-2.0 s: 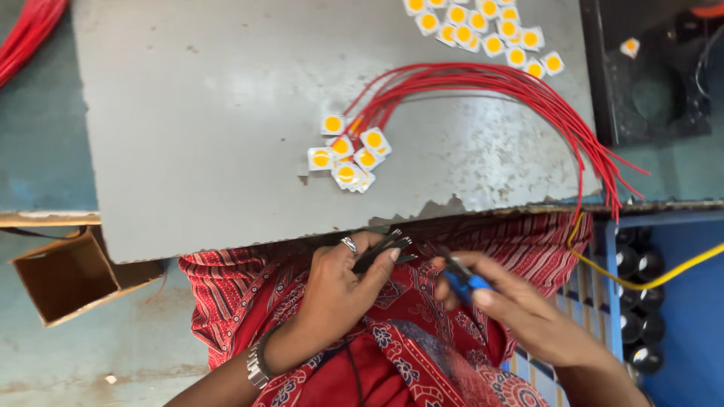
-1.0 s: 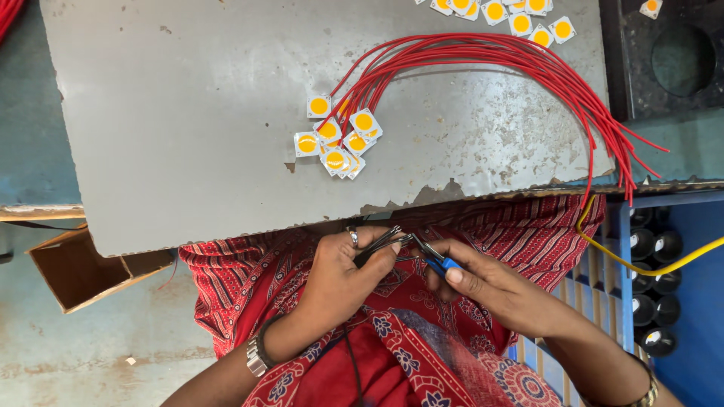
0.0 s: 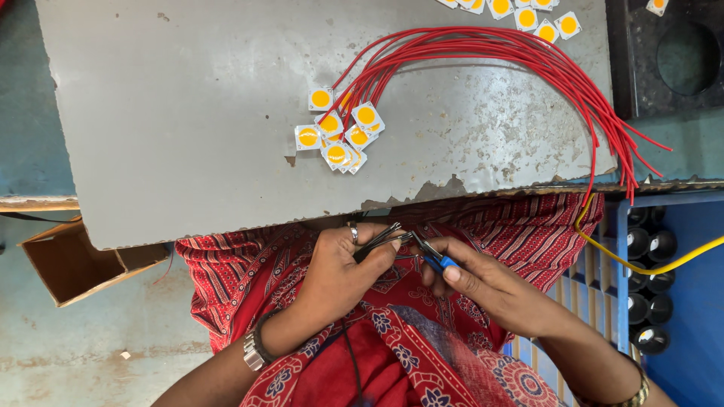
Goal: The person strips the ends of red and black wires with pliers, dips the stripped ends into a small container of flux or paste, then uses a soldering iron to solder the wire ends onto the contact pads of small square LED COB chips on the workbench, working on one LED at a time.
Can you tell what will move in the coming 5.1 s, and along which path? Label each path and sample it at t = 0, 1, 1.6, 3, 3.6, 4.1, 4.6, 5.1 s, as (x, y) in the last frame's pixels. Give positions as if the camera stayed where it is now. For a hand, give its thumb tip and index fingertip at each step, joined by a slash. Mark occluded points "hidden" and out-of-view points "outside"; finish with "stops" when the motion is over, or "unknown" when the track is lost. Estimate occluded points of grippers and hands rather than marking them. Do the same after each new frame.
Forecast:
blue-handled cutting pliers: (436, 258) (415, 264) (454, 255) (436, 263) (440, 262) (455, 255) (449, 245) (448, 247)
bundle of black wires: (380, 240) (363, 243) (382, 234) (384, 227) (395, 229) (405, 235) stops
left hand: (394, 246)/(402, 241) (375, 249)/(384, 243) (392, 238)/(389, 245) (390, 235)/(397, 232) (392, 232)/(392, 227) (402, 237)/(403, 232) (404, 239)/(408, 231) (403, 242)/(410, 232)
right hand: (447, 269)/(420, 256) (422, 273)/(401, 267) (468, 262)/(432, 250) (450, 270)/(415, 256) (457, 272)/(420, 256) (466, 265)/(440, 253) (459, 258)/(434, 240) (456, 260)/(432, 244)

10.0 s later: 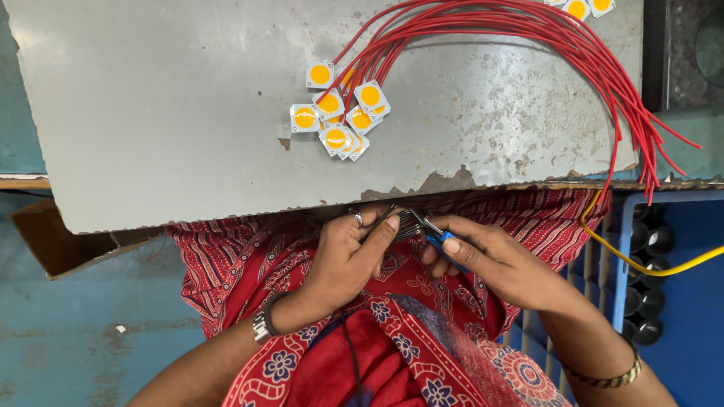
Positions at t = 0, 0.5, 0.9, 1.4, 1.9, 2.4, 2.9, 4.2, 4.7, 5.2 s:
blue-handled cutting pliers: (438, 236) (445, 234) (437, 232) (441, 232) (444, 231) (454, 231) (469, 234) (438, 257) (428, 252) (436, 254)
left hand: (394, 223)/(408, 212) (393, 223)/(386, 252) (398, 227)/(399, 214) (401, 225)/(404, 213) (402, 225)/(408, 214) (402, 227)/(398, 247) (399, 228)/(406, 220) (392, 225)/(392, 217) (394, 228)/(394, 222) (400, 233)/(401, 224)
right hand: (447, 244)/(425, 236) (456, 242)/(432, 231) (450, 240)/(426, 234) (453, 240)/(428, 226) (454, 240)/(429, 228) (465, 237)/(437, 227) (482, 240)/(448, 228) (450, 265)/(421, 254) (440, 260)/(413, 254) (446, 263)/(421, 255)

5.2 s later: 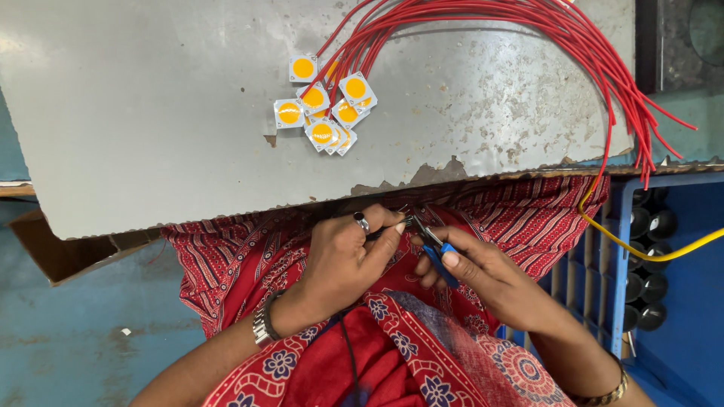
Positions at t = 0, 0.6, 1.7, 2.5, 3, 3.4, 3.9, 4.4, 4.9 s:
blue-handled cutting pliers: (436, 248) (436, 245) (449, 244) (434, 242) (435, 239) (472, 236) (459, 238) (446, 243) (511, 155)
bundle of black wires: (393, 223) (394, 224) (391, 220) (392, 222) (392, 221) (394, 217) (380, 219) (369, 218) (388, 221)
left hand: (398, 227)/(399, 218) (397, 228)/(396, 219) (394, 221)/(393, 217) (396, 226)/(399, 215) (395, 225)/(396, 216) (386, 222)/(392, 212) (371, 224)/(382, 218) (366, 230)/(366, 239) (375, 230)/(389, 241)
right hand: (445, 256)/(421, 249) (445, 257)/(425, 245) (458, 251)/(430, 240) (445, 251)/(420, 248) (444, 249)/(422, 245) (488, 243)/(450, 233) (474, 246)/(439, 234) (462, 251)/(427, 241) (468, 191)/(427, 106)

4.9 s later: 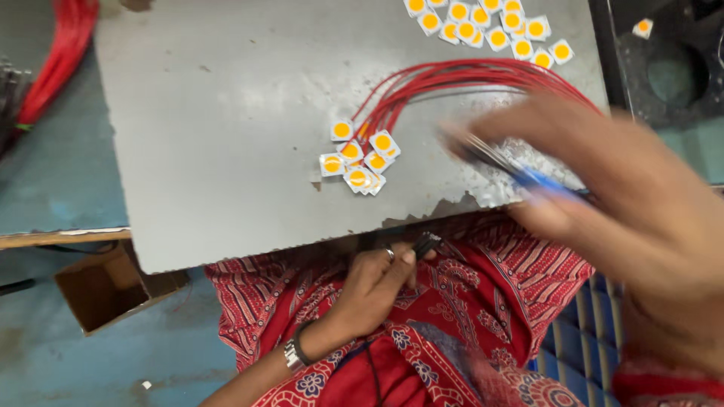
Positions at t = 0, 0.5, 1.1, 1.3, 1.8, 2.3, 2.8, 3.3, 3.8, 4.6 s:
blue-handled cutting pliers: (529, 179) hidden hidden hidden hidden (260, 16) stops
bundle of black wires: (421, 246) (441, 273) (537, 276) (511, 270) (473, 252) (442, 236) (439, 236) (434, 238) (438, 239) (442, 259)
left hand: (410, 255)/(422, 266) (432, 284)/(428, 299) (523, 295)/(516, 286) (509, 287)/(500, 281) (460, 266)/(463, 270) (431, 253)/(439, 253) (428, 253)/(434, 256) (427, 255)/(434, 254) (426, 256)/(433, 266) (444, 269)/(444, 266)

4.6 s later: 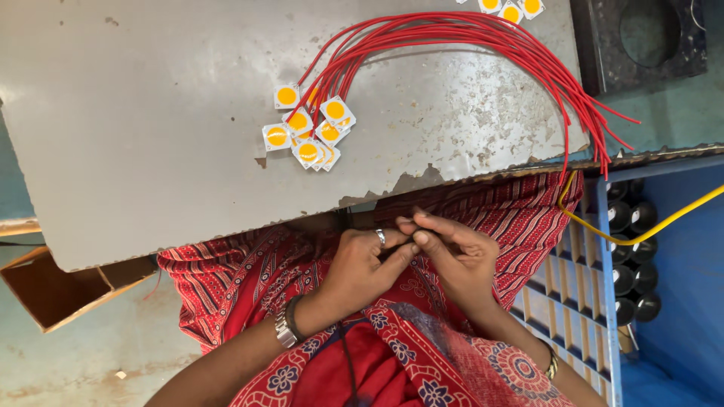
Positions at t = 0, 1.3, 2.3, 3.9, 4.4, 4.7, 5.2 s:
bundle of black wires: (411, 239) (437, 231) (421, 218) (403, 239) (381, 246) (373, 241) (380, 241)
left hand: (412, 248)/(412, 245) (430, 247)/(422, 258) (420, 232)/(420, 252) (408, 249)/(408, 260) (373, 255)/(384, 269) (366, 250)/(372, 268) (371, 250)/(377, 270)
right hand: (421, 236)/(417, 218) (444, 228)/(451, 185) (428, 221)/(415, 222) (415, 230)/(406, 210) unknown

